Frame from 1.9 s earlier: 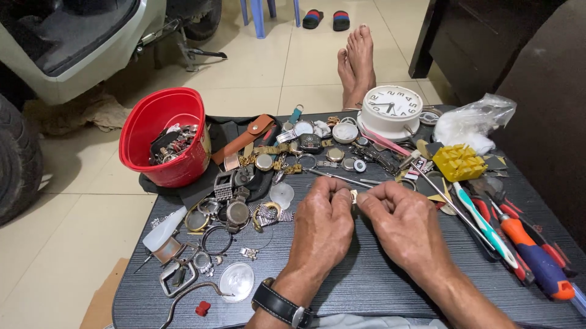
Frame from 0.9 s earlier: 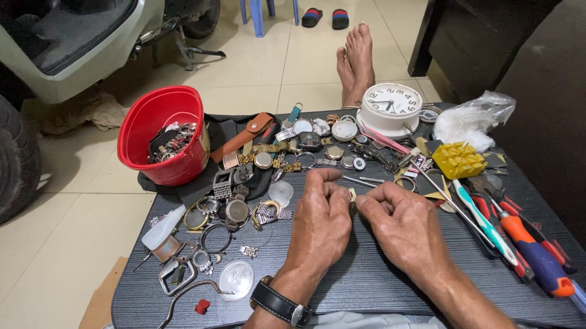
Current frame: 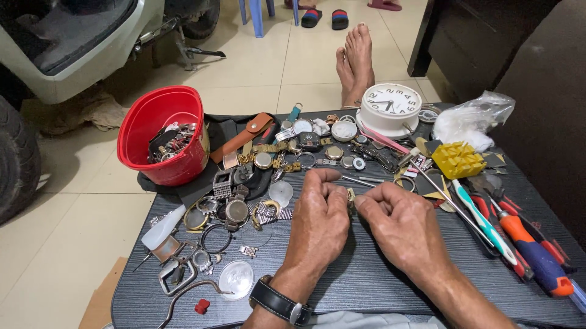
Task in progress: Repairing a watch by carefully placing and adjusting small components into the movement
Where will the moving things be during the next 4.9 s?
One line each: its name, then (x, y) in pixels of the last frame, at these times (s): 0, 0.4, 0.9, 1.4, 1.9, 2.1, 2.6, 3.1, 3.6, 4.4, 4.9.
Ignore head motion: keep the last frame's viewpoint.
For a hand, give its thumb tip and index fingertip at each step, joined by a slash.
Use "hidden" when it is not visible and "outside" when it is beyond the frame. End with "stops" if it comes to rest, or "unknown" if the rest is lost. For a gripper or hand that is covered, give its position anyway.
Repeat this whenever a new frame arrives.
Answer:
small rectangular watch movement with dial: (351, 196) (349, 196) (349, 192) (349, 192) (348, 191) (350, 192) (350, 191) (347, 191) stops
left hand: (339, 191)/(338, 178) (337, 190)/(337, 177) (337, 188)/(337, 177) (339, 187)/(342, 180) (341, 192)/(338, 177) (341, 192)/(338, 178) (342, 192)/(339, 178) (352, 192)/(350, 186) (342, 193)/(334, 174) (343, 190)/(339, 179) (344, 193)/(352, 183)

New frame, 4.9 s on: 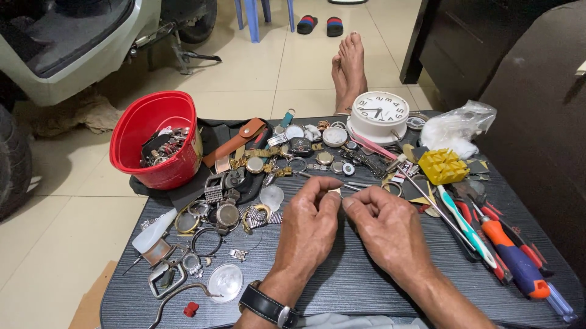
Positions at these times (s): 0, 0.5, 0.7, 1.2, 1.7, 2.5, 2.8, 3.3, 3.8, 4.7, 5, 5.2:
left hand: (333, 198)/(340, 189) (332, 195)/(325, 179) (332, 196)/(334, 189) (331, 198)/(324, 180) (328, 196)/(333, 189) (331, 197)/(336, 190) stops

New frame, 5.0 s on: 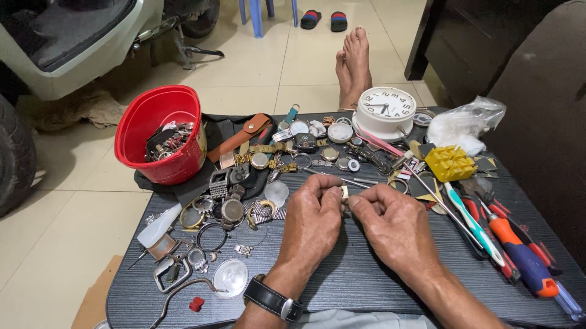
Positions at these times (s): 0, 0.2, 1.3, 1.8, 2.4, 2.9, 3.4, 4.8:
left hand: (336, 192)/(342, 186) (336, 192)/(343, 186) (335, 193)/(341, 184) (336, 193)/(343, 186) (338, 196)/(347, 193) (338, 195)/(344, 185) (334, 193)/(332, 177) (335, 192)/(332, 178)

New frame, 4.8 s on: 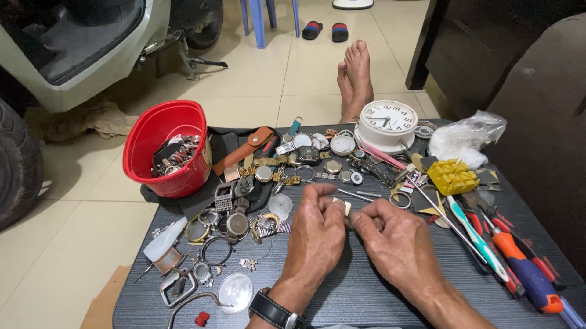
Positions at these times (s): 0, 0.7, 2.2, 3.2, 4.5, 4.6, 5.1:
left hand: (337, 206)/(335, 192) (338, 205)/(334, 191) (339, 205)/(336, 192) (338, 205)/(335, 192) (352, 213)/(351, 210) (351, 213)/(351, 211) (347, 209)/(347, 207)
right hand: (358, 222)/(359, 230) (356, 221)/(358, 229) (358, 217)/(358, 224) (355, 223)/(355, 229) (375, 220)/(377, 211) (376, 221)/(377, 213) (392, 213)/(394, 208)

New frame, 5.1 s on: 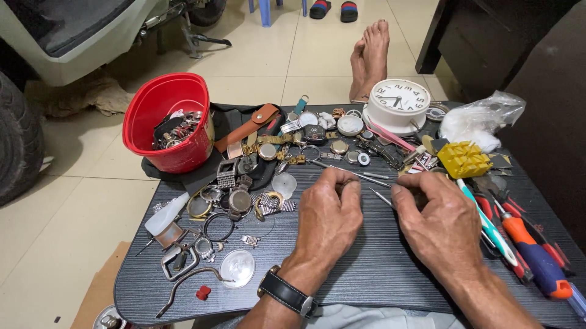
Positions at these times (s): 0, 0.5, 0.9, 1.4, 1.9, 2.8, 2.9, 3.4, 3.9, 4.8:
small rectangular watch movement with dial: (348, 187) (347, 186) (346, 184) (360, 190) (369, 186) (362, 184) (362, 184) (362, 185) (364, 184) (304, 178)
thin metal precision screwdriver: (382, 197) (384, 199) (383, 198) (375, 191) (378, 189) (384, 184) (388, 182) (379, 185) (374, 191) (368, 197)
left hand: (354, 187)/(354, 185) (341, 181)/(345, 168) (342, 198)/(347, 168) (355, 202)/(362, 174) (359, 183)/(363, 171) (355, 186)/(360, 178) (356, 189)/(362, 176) (359, 189)/(361, 185) (358, 187)/(361, 188) (295, 173)/(293, 171)
right hand: (400, 192)/(402, 187) (401, 197)/(404, 191) (401, 196)/(402, 194) (387, 201)/(387, 189) (386, 201)/(379, 186) (390, 197)/(395, 173) (393, 196)/(400, 163) (389, 195)/(390, 191) (384, 200)/(385, 196) (377, 204)/(377, 207)

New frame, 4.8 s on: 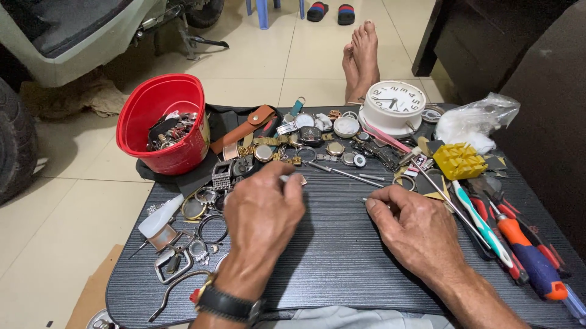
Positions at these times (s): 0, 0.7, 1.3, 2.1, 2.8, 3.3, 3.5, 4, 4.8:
round gold watch case: (193, 207) (195, 207) (195, 202) (291, 189) (309, 210) (305, 191) (315, 179) (324, 173) (336, 153)
left hand: (292, 175)/(290, 173) (203, 216)/(176, 206) (206, 208)/(184, 196) (285, 198)/(286, 180) (298, 200)/(298, 203) (289, 172)/(287, 184) (306, 170)/(299, 182) (313, 162)/(312, 176) (317, 143)/(323, 152)
right hand: (373, 206)/(374, 209) (373, 206)/(374, 209) (373, 206)/(374, 208) (378, 200)/(377, 205) (318, 201)/(324, 178) (309, 191)/(302, 183) (289, 205)/(287, 200) (290, 199)/(288, 198) (329, 186)/(323, 189)

